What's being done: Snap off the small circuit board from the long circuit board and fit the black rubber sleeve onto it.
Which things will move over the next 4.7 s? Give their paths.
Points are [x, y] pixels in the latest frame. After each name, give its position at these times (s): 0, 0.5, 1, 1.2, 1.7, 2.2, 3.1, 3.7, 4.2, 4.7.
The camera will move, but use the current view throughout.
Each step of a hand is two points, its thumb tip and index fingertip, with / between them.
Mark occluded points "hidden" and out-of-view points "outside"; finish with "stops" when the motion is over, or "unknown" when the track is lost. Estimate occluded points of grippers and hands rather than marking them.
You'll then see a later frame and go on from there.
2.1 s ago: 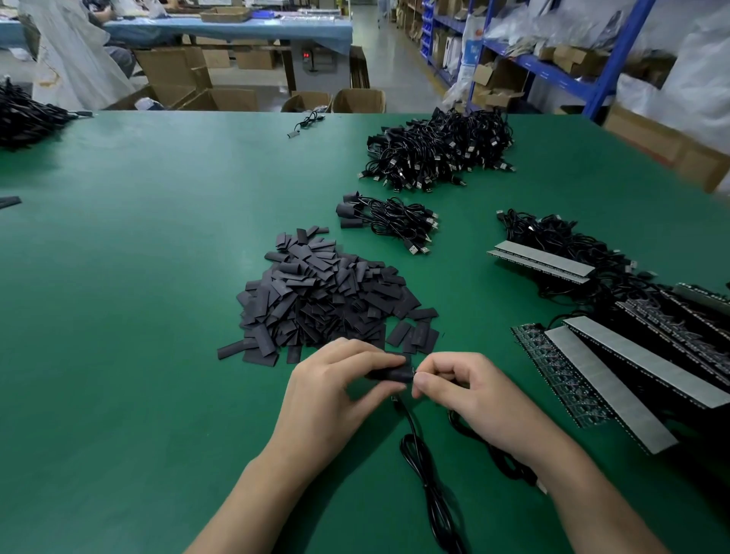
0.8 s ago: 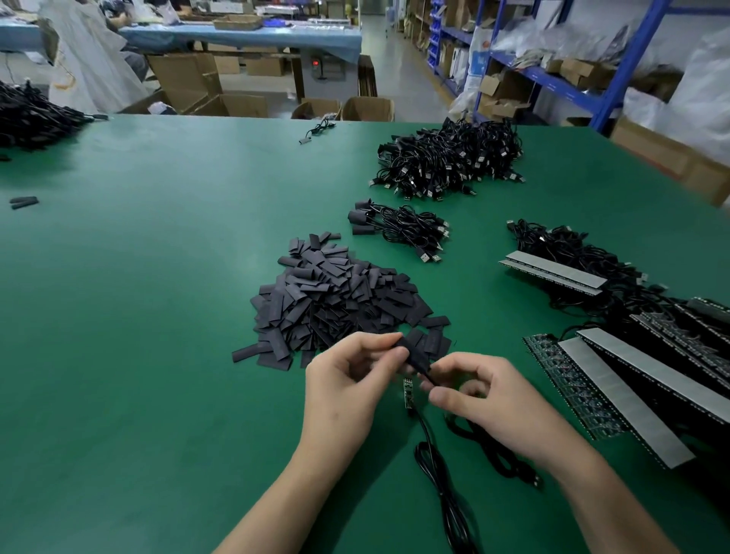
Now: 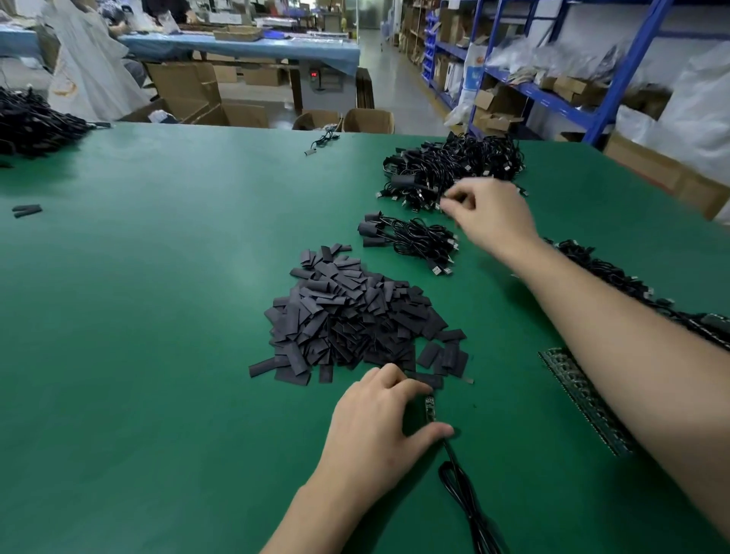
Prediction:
small circuit board with black USB cable: [447, 202] [422, 231] stops
black rubber sleeve: [403, 180] [374, 228] stops
small circuit board with black USB cable: [462, 491] [467, 468] [500, 461] [499, 466] [503, 468] [497, 471] [524, 486] [526, 488] [515, 473] [541, 482]
black rubber sleeve: [429, 380] [430, 380] [431, 380] [429, 386] [434, 386] [436, 383] [426, 391] [429, 402] [422, 386] [431, 396]
left hand: [461, 424]/[436, 380] [427, 383]/[414, 377] [428, 387]/[424, 368] [428, 387]/[423, 376] [428, 392]/[424, 388] [436, 394]/[435, 375] [425, 396]/[430, 381] [431, 409]/[433, 391] [424, 394]/[427, 378] [434, 402]/[439, 385]
right hand: [440, 200]/[440, 198] [431, 368]/[423, 385] [473, 367]/[475, 385] [463, 370]/[469, 387] [465, 368]/[462, 383] [457, 373]/[454, 390] [450, 397]/[472, 421] [449, 405]/[471, 426] [458, 402]/[456, 419] [454, 403]/[453, 424]

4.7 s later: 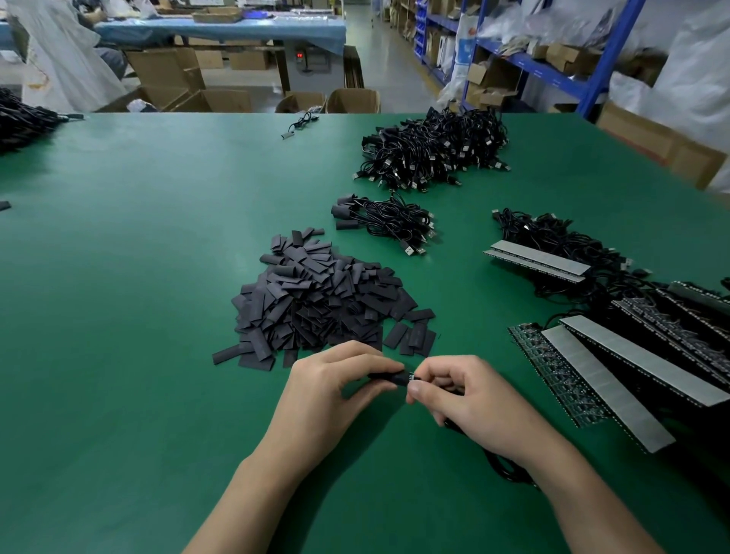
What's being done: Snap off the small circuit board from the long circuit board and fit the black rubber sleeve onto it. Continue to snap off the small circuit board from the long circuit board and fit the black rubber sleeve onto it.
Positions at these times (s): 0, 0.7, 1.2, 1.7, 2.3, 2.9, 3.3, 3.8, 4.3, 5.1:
small circuit board with black USB cable: [493, 457] [473, 436] [467, 439] [463, 437] [409, 390] [404, 185] [391, 214] stops
black rubber sleeve: [391, 377] [394, 360] [403, 357] [403, 356] [369, 339] [360, 164] [345, 208] stops
long circuit board with attached cables: [541, 257] [541, 257] [541, 257] [541, 257] [541, 257] [541, 257] [524, 252] [553, 260] [573, 257] [656, 196]
left hand: [393, 382]/[397, 366] [391, 370]/[386, 334] [385, 362]/[387, 336] [385, 360]/[386, 335] [347, 333]/[347, 322] [365, 341]/[366, 326] [406, 371]/[411, 366] [487, 350]/[497, 322] [519, 257]/[518, 256] [581, 208]/[576, 216]
right hand: [409, 382]/[411, 403] [414, 374]/[397, 386] [412, 369]/[396, 385] [407, 372]/[394, 386] [397, 402]/[404, 396] [381, 185]/[398, 168] [511, 243]/[532, 245] [535, 264]/[551, 253] [571, 259]/[546, 244] [549, 277]/[569, 280]

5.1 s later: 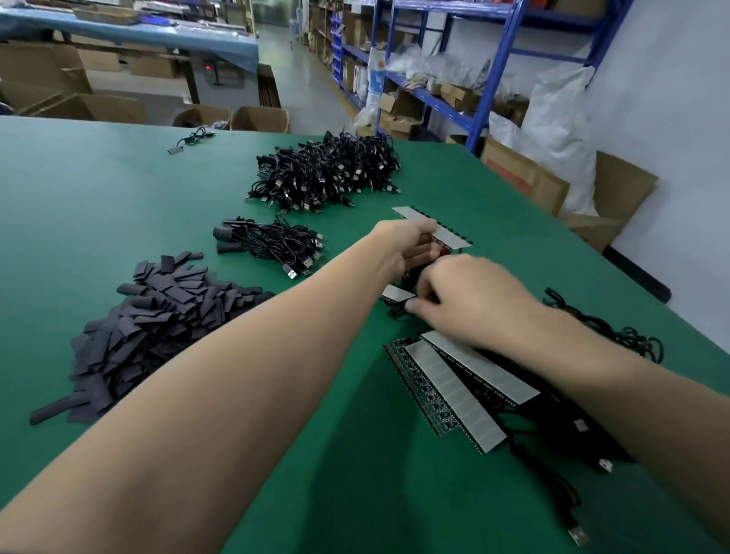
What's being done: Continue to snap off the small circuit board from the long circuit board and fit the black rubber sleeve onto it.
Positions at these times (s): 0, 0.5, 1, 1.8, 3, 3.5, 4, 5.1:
long circuit board with attached cables: [433, 227] [520, 67] hidden [166, 456] [237, 424] [232, 424] [251, 437] [251, 437]
small circuit board with black USB cable: hidden hidden hidden hidden hidden hidden [131, 373] [296, 345]
left hand: [436, 230]/[430, 238] [482, 56]/[475, 70] [232, 70]/[229, 108] outside/[32, 442] [184, 420]/[195, 429] [163, 415]/[178, 424] [103, 343]/[138, 365] [281, 332]/[283, 318]
right hand: [405, 295]/[424, 297] [369, 316]/[387, 303] [340, 193]/[355, 167] [246, 454]/[261, 453] [192, 431]/[209, 433] [181, 426]/[187, 430] [98, 408]/[76, 427] [302, 342]/[312, 381]

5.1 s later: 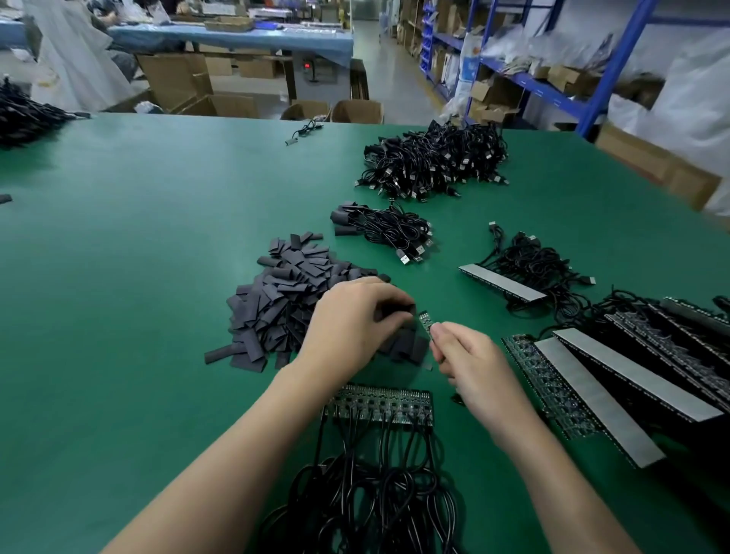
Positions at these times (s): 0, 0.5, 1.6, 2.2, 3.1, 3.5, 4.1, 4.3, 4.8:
small circuit board with black USB cable: [428, 324] [370, 350] [370, 379] [377, 380] [375, 377] [374, 379] [377, 380] [379, 378] [382, 374]
black rubber sleeve: [397, 310] [345, 348] [349, 376] [354, 373] [352, 374] [350, 375] [356, 378] stops
left hand: [411, 311]/[411, 298] [350, 355]/[352, 338] [362, 377]/[369, 361] [364, 378]/[369, 358] [364, 382]/[370, 356] [362, 380]/[368, 360] [367, 379]/[374, 362] stops
right hand: [433, 323]/[443, 362] [382, 346]/[412, 372] [380, 380]/[412, 407] [384, 380]/[417, 410] [385, 379]/[412, 409] [385, 382]/[417, 408] [386, 375]/[416, 408] [388, 374]/[403, 405] [391, 371]/[392, 388]

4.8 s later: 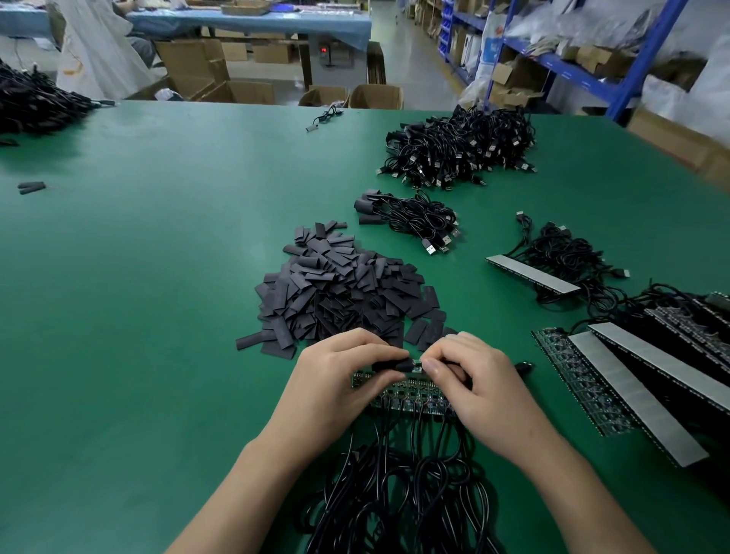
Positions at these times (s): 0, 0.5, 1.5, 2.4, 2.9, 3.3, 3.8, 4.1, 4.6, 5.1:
long circuit board with attached cables: [405, 395] [405, 395] [405, 395] [405, 395] [402, 395] [407, 388] [393, 380] [391, 376] [412, 392] [412, 392]
small circuit board with black USB cable: [419, 366] [419, 363] [422, 351] [435, 357] [451, 252] [421, 186] [428, 201] stops
black rubber sleeve: [395, 364] [394, 362] [398, 335] [377, 323] [409, 221] [403, 204] [395, 185] stops
small circuit board with black USB cable: hidden hidden hidden hidden hidden hidden hidden hidden [368, 298] [440, 286]
small circuit board with black USB cable: hidden hidden hidden hidden hidden hidden hidden hidden [312, 440] [367, 434]
left hand: [401, 371]/[404, 349] [404, 365]/[404, 347] [384, 343]/[381, 319] [356, 316]/[360, 320] [375, 364]/[365, 358] [369, 368]/[362, 371] [361, 369]/[366, 371] [351, 361]/[361, 361] [349, 280]/[363, 268] [451, 241]/[458, 238]
right hand: [422, 362]/[423, 379] [419, 364]/[426, 367] [424, 355]/[423, 363] [432, 368]/[430, 358] [445, 263]/[445, 266] [401, 184]/[409, 174] [364, 373]/[374, 384] [356, 365]/[362, 376] [378, 316]/[364, 344] [421, 301]/[402, 299]

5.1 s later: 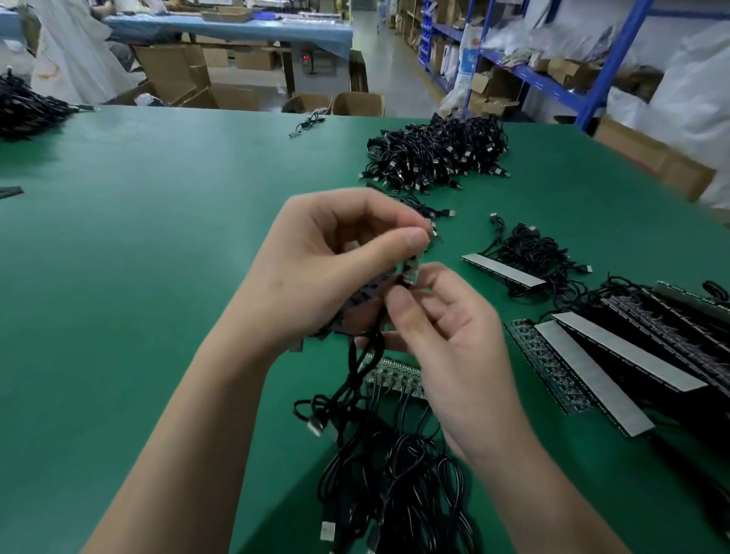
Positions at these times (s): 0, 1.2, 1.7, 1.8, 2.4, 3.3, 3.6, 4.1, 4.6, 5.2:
small circuit board with black USB cable: [408, 274] [462, 299] [454, 307] [455, 307] [451, 315] [413, 359] [422, 338] [407, 342] [402, 346] [402, 346]
small circuit board with black USB cable: [342, 394] [292, 459] stops
black rubber sleeve: hidden [426, 333] [425, 324] [426, 326] [421, 314] [380, 358] [377, 345] stops
left hand: [418, 234]/[423, 231] [322, 386]/[312, 408] [436, 325]/[416, 312] [435, 326]/[421, 317] [437, 321]/[433, 321] [392, 363]/[398, 360] [383, 353]/[381, 340] [376, 349]/[374, 337] [378, 351]/[373, 337] [377, 347]/[368, 334]
right hand: [392, 287]/[376, 287] [474, 297]/[480, 321] [453, 307]/[455, 327] [451, 315]/[456, 327] [447, 321]/[447, 313] [412, 365]/[398, 350] [437, 332]/[423, 355] [422, 335]/[423, 365] [417, 342]/[418, 368] [414, 345]/[418, 370]

